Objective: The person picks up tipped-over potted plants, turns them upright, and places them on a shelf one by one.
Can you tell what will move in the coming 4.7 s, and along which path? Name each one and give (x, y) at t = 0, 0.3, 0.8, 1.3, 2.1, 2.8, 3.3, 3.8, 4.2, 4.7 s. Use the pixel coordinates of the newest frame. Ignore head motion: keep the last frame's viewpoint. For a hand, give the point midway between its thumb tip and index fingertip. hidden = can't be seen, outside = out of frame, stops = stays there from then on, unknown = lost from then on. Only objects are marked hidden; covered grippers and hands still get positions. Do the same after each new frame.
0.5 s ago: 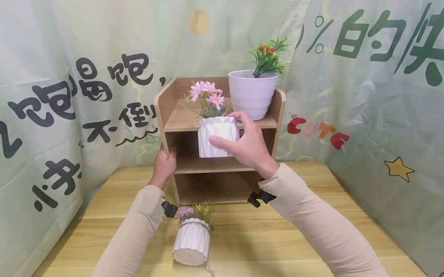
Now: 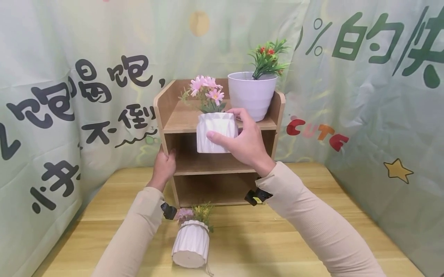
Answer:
white ribbed pot with pink flowers: (216, 130) (216, 126) (215, 120) (214, 117) (211, 112) (211, 107) stops
right hand: (222, 124) (222, 120) (221, 114) (220, 110) (215, 105) (215, 101) (212, 102) stops

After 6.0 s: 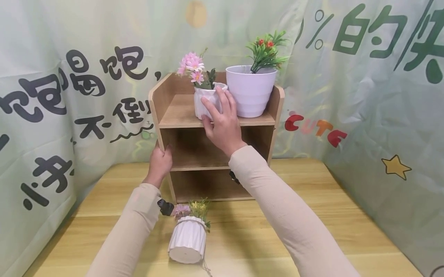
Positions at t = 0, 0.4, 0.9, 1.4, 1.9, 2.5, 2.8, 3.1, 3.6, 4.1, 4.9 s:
left hand: (171, 142) (172, 142) (172, 142) (172, 141) (172, 141) (172, 141) (172, 142) (172, 141) (173, 154) (178, 183) (200, 218)
right hand: (206, 106) (207, 106) (205, 106) (218, 107) (248, 103) (277, 108) (277, 115) (273, 124) (275, 127) stops

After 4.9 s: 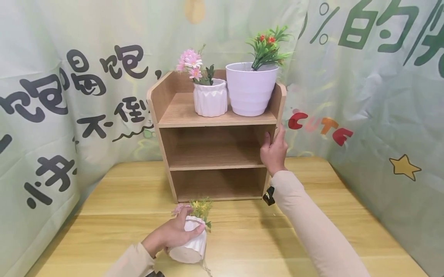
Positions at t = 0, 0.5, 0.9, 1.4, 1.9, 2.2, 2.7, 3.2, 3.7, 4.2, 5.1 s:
white ribbed pot with yellow and pink flowers: (189, 235) (189, 236) (189, 237) (192, 227) (193, 215) (189, 204) (184, 192) (177, 178) (172, 168) (170, 152) (173, 127)
left hand: (201, 218) (199, 224) (199, 228) (200, 220) (198, 214) (194, 204) (186, 197) (179, 184) (171, 171) (169, 156) (176, 128)

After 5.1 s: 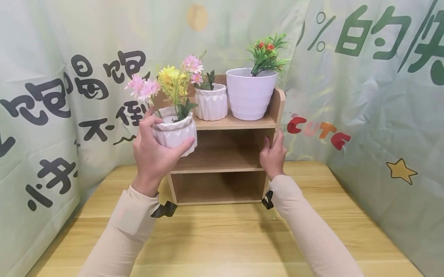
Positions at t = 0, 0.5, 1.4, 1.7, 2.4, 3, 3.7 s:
white ribbed pot with yellow and pink flowers: (175, 129) (176, 121) (179, 113) (180, 110) (179, 107) (179, 103) (179, 102)
left hand: (178, 130) (179, 120) (187, 109) (187, 105) (186, 102) (188, 105) (186, 110)

